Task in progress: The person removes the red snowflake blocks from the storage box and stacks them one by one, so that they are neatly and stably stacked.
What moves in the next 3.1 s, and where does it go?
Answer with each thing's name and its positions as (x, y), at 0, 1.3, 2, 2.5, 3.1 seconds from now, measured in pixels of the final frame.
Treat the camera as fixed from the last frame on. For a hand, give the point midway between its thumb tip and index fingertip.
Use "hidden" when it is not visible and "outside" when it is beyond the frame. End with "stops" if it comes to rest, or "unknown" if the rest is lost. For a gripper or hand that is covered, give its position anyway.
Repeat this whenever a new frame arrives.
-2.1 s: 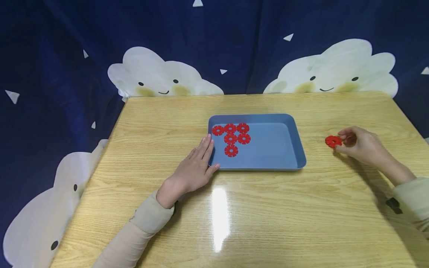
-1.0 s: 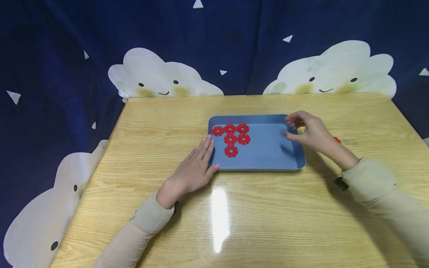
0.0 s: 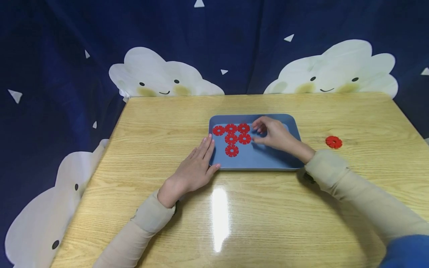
red snowflake block: (245, 138) (245, 139) (249, 138) (259, 136) (276, 133)
right hand: (255, 134) (248, 139) (254, 138) (265, 136) (281, 133)

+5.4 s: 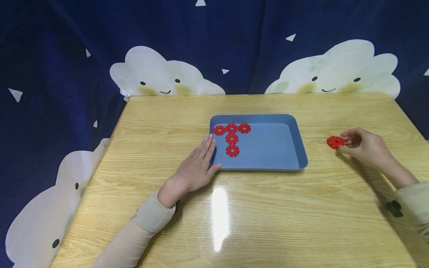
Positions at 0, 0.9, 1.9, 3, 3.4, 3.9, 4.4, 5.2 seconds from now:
right hand: (342, 143) (335, 137) (280, 124) (249, 129) (247, 129) (248, 131) (249, 132) (256, 130)

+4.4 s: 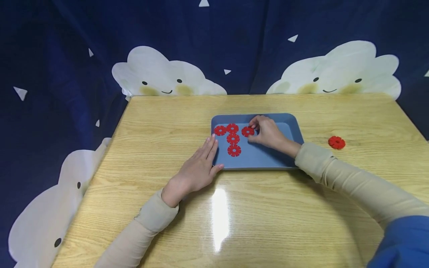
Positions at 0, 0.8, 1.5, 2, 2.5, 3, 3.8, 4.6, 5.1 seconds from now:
red snowflake block: (248, 132) (253, 132) (286, 125) (314, 127) (335, 136) (337, 141) stops
right hand: (250, 132) (258, 130) (290, 126) (319, 128) (340, 137) (343, 142) (343, 142) (312, 130) (271, 134)

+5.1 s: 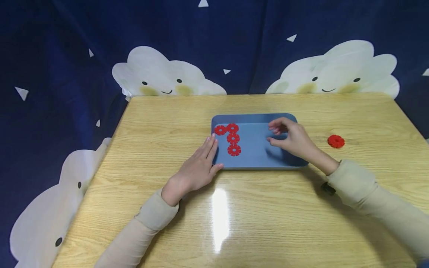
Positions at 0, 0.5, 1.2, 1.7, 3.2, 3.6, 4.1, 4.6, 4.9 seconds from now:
red snowflake block: (234, 150) (234, 150) (234, 150) (234, 150) (261, 136) (280, 131) (304, 133) (329, 135) (336, 137)
right hand: (270, 133) (247, 142) (238, 149) (237, 149) (267, 135) (285, 131) (309, 133) (334, 136) (340, 138)

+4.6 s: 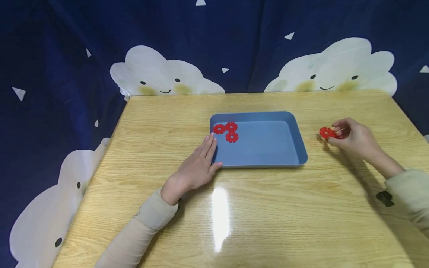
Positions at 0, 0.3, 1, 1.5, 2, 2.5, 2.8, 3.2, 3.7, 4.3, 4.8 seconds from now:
red snowflake block: (328, 133) (334, 135) stops
right hand: (333, 134) (338, 136) (341, 138) (341, 138) (323, 131) (288, 126) (270, 127) (248, 132) (238, 136) stops

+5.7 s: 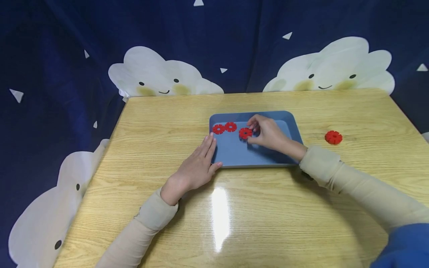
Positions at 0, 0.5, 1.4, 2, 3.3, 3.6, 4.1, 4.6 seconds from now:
red snowflake block: (245, 133) (268, 127) (318, 128) (334, 134) stops
right hand: (250, 132) (272, 127) (324, 130) (340, 136) (340, 133) (324, 127) (284, 121) (254, 121)

